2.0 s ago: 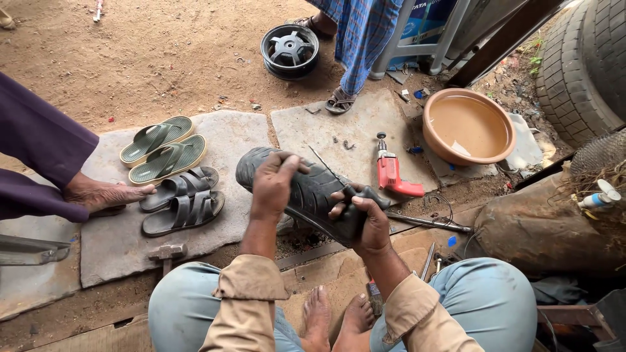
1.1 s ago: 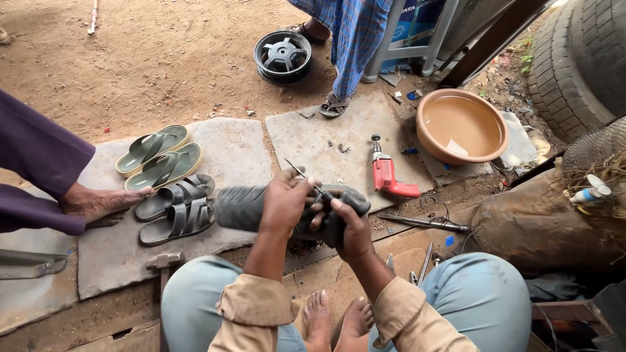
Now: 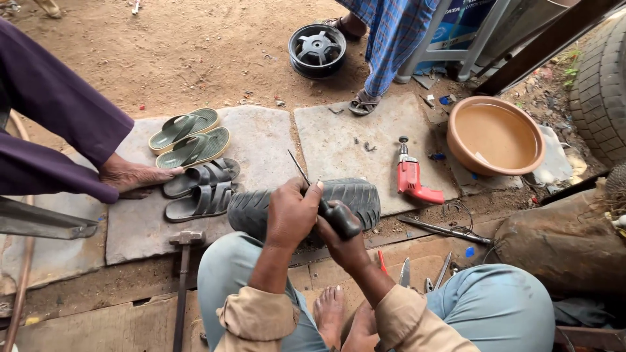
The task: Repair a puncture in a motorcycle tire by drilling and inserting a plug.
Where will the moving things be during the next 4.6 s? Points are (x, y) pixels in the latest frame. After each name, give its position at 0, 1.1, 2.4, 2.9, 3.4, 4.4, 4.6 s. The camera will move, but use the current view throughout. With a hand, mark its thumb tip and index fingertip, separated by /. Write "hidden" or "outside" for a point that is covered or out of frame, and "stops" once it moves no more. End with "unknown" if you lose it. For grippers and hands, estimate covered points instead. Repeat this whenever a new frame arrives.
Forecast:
black-handled tire reamer tool: (331, 208) (322, 214) (361, 193) (370, 188) (366, 192) (367, 200) (363, 200)
left hand: (321, 185)/(317, 200) (277, 171)/(280, 172) (315, 154)/(318, 170) (19, 216)/outside outside (266, 209)/(219, 181) (341, 183)/(307, 164)
right hand: (315, 220)/(321, 210) (311, 221)/(311, 218) (363, 187)/(344, 190) (368, 182)/(358, 184) (362, 188)/(355, 186) (367, 197)/(358, 194) (365, 198)/(356, 195)

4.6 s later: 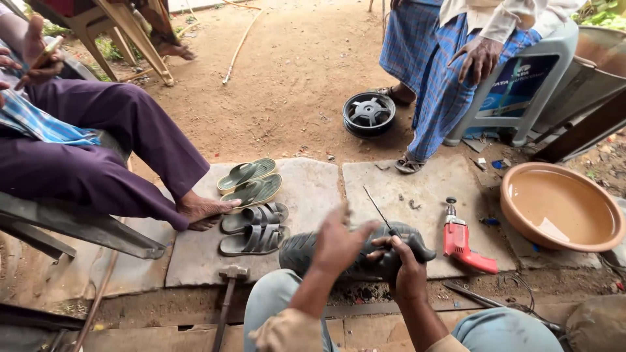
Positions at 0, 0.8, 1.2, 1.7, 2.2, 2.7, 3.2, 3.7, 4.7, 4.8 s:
black scooter tire: (347, 252) (347, 252) (347, 252) (347, 252) (347, 233) (356, 232) (355, 229) (350, 228) stops
black-handled tire reamer tool: (396, 242) (395, 242) (391, 245) (399, 252) (455, 261) (433, 296) (419, 284) (404, 268) (402, 303) (391, 291)
left hand: (373, 220)/(346, 202) (360, 204)/(367, 209) (379, 212)/(377, 227) (347, 219)/(347, 224) (349, 210)/(334, 205) (358, 210)/(347, 202) (363, 210)/(351, 200) (363, 212)/(351, 199) (365, 217)/(354, 205) (367, 218)/(356, 206)
right hand: (397, 240)/(390, 237) (392, 245)/(384, 245) (387, 250)/(380, 248) (397, 253)/(388, 256) (449, 259)/(444, 259) (420, 298)/(426, 296) (407, 290)/(416, 281) (406, 277)/(416, 267) (408, 307)/(402, 298) (398, 297)/(395, 291)

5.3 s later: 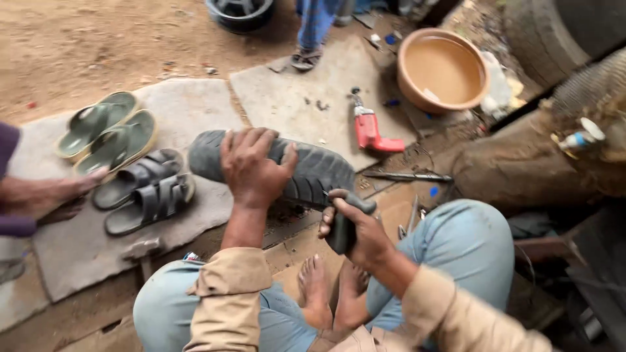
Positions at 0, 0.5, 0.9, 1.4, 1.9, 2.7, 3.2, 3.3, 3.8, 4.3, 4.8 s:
black-handled tire reamer tool: (342, 213) (346, 201) (347, 196) (339, 214) (344, 202) (341, 205) (352, 203) (341, 218) (347, 195) (339, 231) (369, 207)
left hand: (290, 143)/(274, 133) (286, 137)/(271, 129) (285, 137)/(269, 130) (285, 139)/(270, 130) (282, 140)/(269, 131) (283, 139)/(269, 130) (283, 141)/(271, 131) (285, 141)/(272, 131) (287, 141)/(274, 132) (292, 141)/(278, 132) (302, 155)/(288, 141)
right hand: (333, 229)/(333, 207) (352, 208)/(342, 195) (357, 205)/(355, 179) (348, 224)/(338, 202) (363, 187)/(355, 169) (349, 205)/(360, 178) (369, 185)/(361, 170) (366, 211)/(344, 195) (330, 174)/(323, 149) (329, 214)/(304, 198) (359, 217)/(358, 217)

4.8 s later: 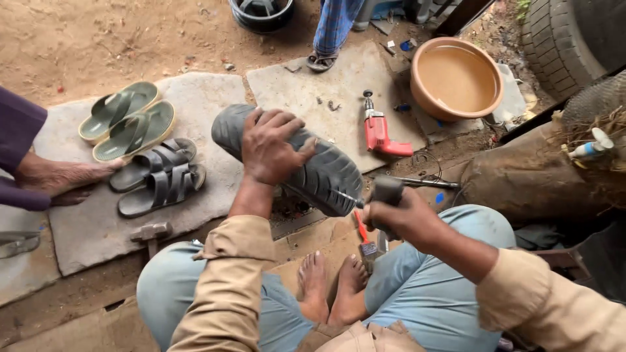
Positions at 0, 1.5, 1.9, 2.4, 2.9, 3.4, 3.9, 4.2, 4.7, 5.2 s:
black scooter tire: (291, 159) (296, 148) (289, 145) (289, 144) (296, 141) (293, 148) (277, 147) (287, 147) (294, 145) (296, 149)
black-handled tire reamer tool: (377, 198) (364, 214) (368, 216) (347, 204) (328, 230) (313, 199) (404, 244) (348, 223) (328, 237) (328, 217)
left hand: (316, 144)/(304, 129) (329, 123)/(256, 95) (279, 102)/(241, 91) (293, 104)/(239, 112) (315, 115)/(258, 116) (308, 119)/(252, 113) (263, 107)/(236, 103) (283, 111)/(250, 106) (309, 113)/(255, 116) (305, 112)/(252, 116)
right hand: (367, 207)/(365, 208) (362, 241)/(364, 231) (368, 238)/(369, 232) (352, 221)/(347, 204) (347, 216)/(340, 212) (319, 219)/(312, 205) (397, 268)/(400, 255) (350, 242)/(350, 234) (342, 236)/(335, 225) (335, 227)/(331, 215)

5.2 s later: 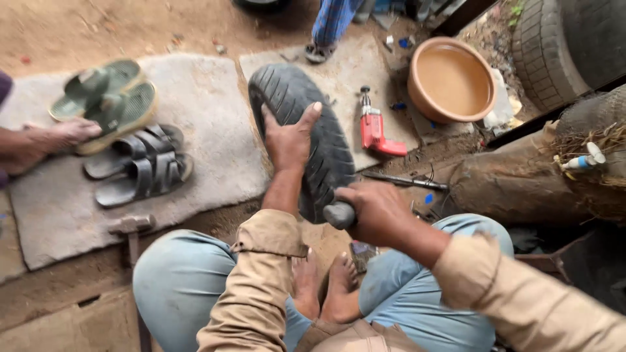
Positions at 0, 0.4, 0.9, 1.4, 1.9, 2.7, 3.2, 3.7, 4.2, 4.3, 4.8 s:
black scooter tire: (305, 143) (297, 140) (303, 143) (310, 157) (299, 156) (305, 153) (308, 155) (309, 141) (300, 153) (299, 149) (299, 147)
black-handled tire reamer tool: (338, 213) (398, 264) (415, 225) (398, 190) (373, 145) (360, 145) (364, 139) (342, 133) (355, 168) (361, 168) (333, 148)
left hand: (319, 106)/(259, 107) (307, 92)/(249, 95) (305, 104)/(264, 98) (313, 137)/(275, 112) (299, 130)/(263, 108) (304, 134)/(272, 108) (308, 139)/(277, 112) (311, 137)/(281, 107) (296, 122)/(268, 100) (292, 119)/(265, 98) (279, 115)/(266, 103)
right hand: (345, 223)/(342, 211) (386, 278)/(390, 259) (397, 232)/(403, 226) (383, 204)/(394, 188) (354, 149)/(365, 140) (350, 147)/(356, 135) (345, 145)/(352, 136) (327, 151)/(333, 144) (352, 170)/(352, 162) (361, 169)/(358, 158) (335, 140)/(327, 148)

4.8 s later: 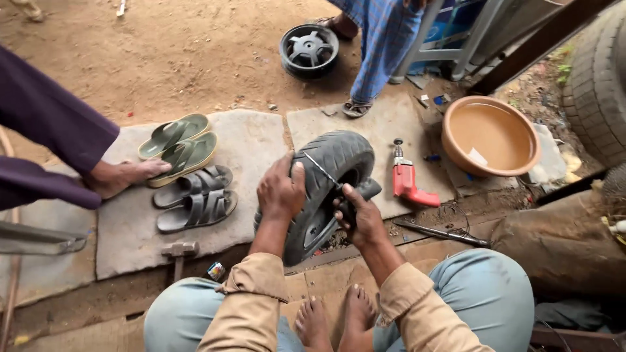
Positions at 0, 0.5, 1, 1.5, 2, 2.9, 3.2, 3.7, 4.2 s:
black scooter tire: (315, 194) (315, 192) (310, 197) (318, 195) (323, 176) (286, 174) (289, 173) (287, 172) (295, 170)
black-handled tire reamer tool: (348, 196) (344, 199) (363, 234) (355, 214) (356, 196) (284, 229) (277, 233) (267, 233) hidden
left hand: (298, 165)/(290, 154) (299, 162)/(290, 152) (294, 161)/(286, 153) (337, 214)/(298, 162) (290, 217)/(261, 164) (232, 179)/(217, 171) (235, 182)/(216, 172) (232, 180)/(214, 170) (246, 178)/(224, 167)
right hand: (349, 188)/(343, 195) (351, 185)/(344, 190) (369, 225)/(362, 226) (348, 207)/(345, 210) (349, 196)/(352, 191) (279, 241)/(283, 229) (268, 239)/(275, 234) (257, 235)/(268, 244) (251, 219)/(248, 207)

